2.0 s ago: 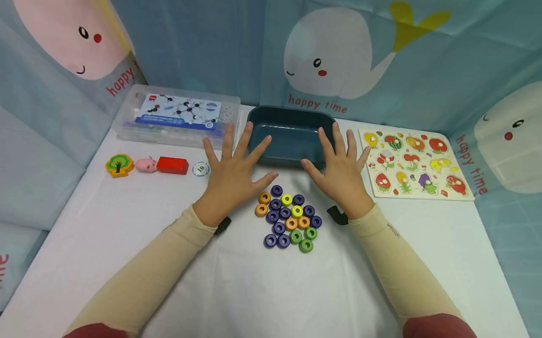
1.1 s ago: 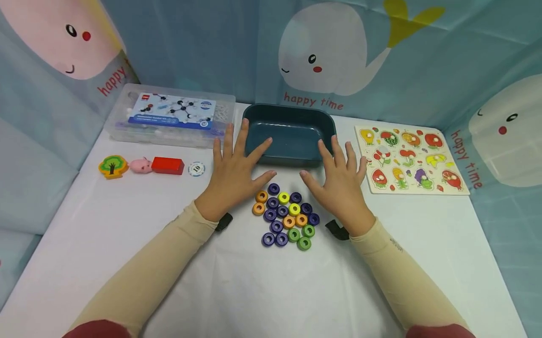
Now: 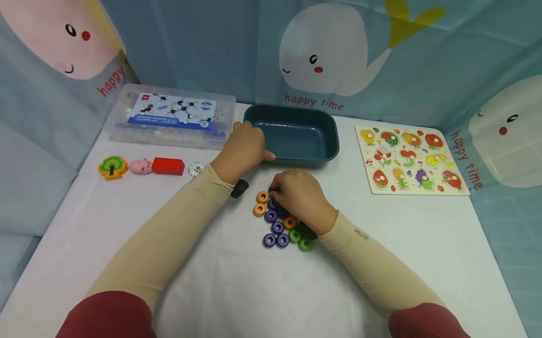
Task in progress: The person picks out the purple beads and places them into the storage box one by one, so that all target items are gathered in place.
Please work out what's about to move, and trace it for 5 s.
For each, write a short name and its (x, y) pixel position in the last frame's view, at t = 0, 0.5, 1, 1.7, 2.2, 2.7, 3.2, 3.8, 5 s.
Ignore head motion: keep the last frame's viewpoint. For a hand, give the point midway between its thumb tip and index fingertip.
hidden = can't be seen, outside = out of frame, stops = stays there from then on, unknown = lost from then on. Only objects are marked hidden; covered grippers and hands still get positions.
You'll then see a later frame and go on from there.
purple ring bead: (274, 191) (281, 182) (306, 145) stops
purple ring bead: (297, 199) (297, 199) (297, 199) (297, 199) (296, 198) (296, 194) (317, 144) (313, 141) (312, 141)
right hand: (267, 193) (275, 181) (300, 142) (301, 159) (293, 200) (292, 197) (314, 147) (310, 140) (310, 225)

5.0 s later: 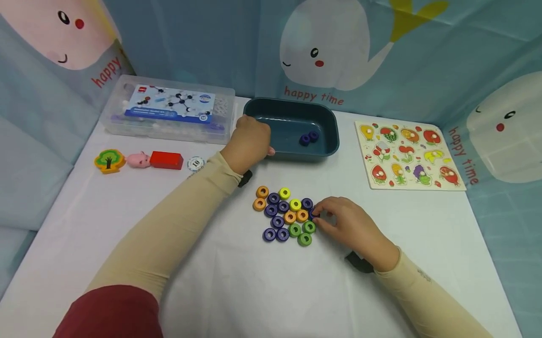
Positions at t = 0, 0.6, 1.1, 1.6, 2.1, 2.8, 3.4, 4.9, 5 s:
purple ring bead: (314, 214) (317, 140) (299, 134) stops
purple ring bead: (307, 204) (307, 204) (307, 204) (307, 204) (307, 204) (294, 134) (288, 132) stops
right hand: (309, 220) (308, 146) (292, 132) (300, 183) (304, 210) (289, 135) (285, 132) (268, 202) (269, 198)

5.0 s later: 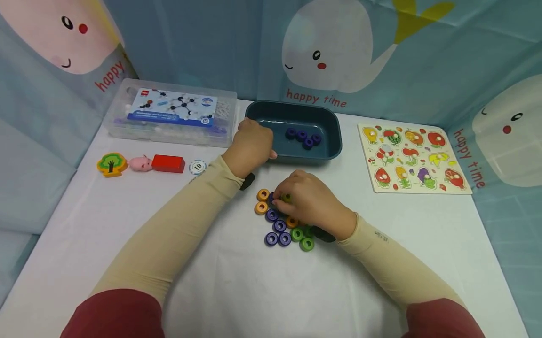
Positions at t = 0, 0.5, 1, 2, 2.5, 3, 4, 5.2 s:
purple ring bead: (274, 200) (296, 142) (292, 141) (288, 138) stops
purple ring bead: (272, 215) (272, 215) (272, 215) (272, 215) (271, 215) (308, 147) (300, 139) (296, 140)
right hand: (270, 201) (291, 142) (287, 140) (268, 220) (267, 219) (299, 154) (297, 137) (270, 220)

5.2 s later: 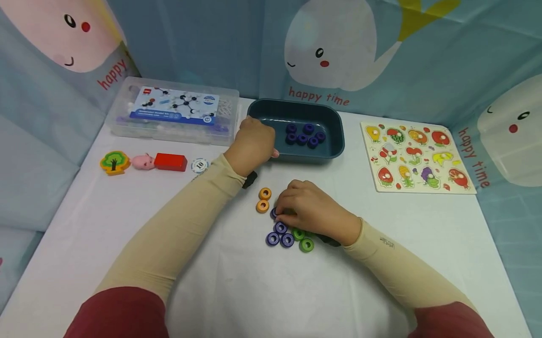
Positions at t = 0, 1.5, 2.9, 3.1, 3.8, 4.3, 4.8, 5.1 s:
purple ring bead: (277, 213) (305, 137) (305, 132) stops
purple ring bead: (273, 238) (273, 238) (315, 144) (308, 146) (303, 141) stops
right hand: (272, 219) (299, 140) (308, 151) (303, 149) (296, 149) (273, 239) (274, 232) (272, 232)

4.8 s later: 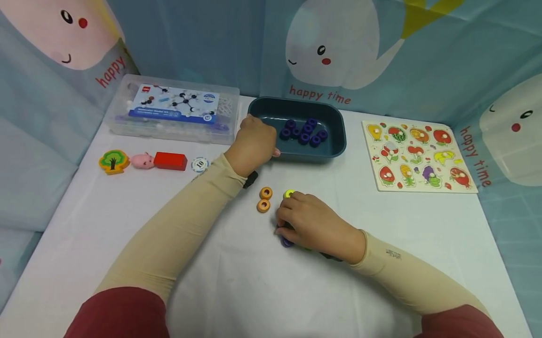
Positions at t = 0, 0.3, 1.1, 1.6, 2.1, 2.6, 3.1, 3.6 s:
purple ring bead: (282, 226) (281, 226) (291, 183) (308, 144) (310, 137) (317, 133) stops
purple ring bead: (287, 241) (287, 241) (287, 241) (287, 241) (287, 241) (287, 241) (288, 240) (284, 209)
right hand: (275, 232) (274, 232) (287, 189) (302, 148) (302, 139) (292, 165) (284, 251) (280, 224)

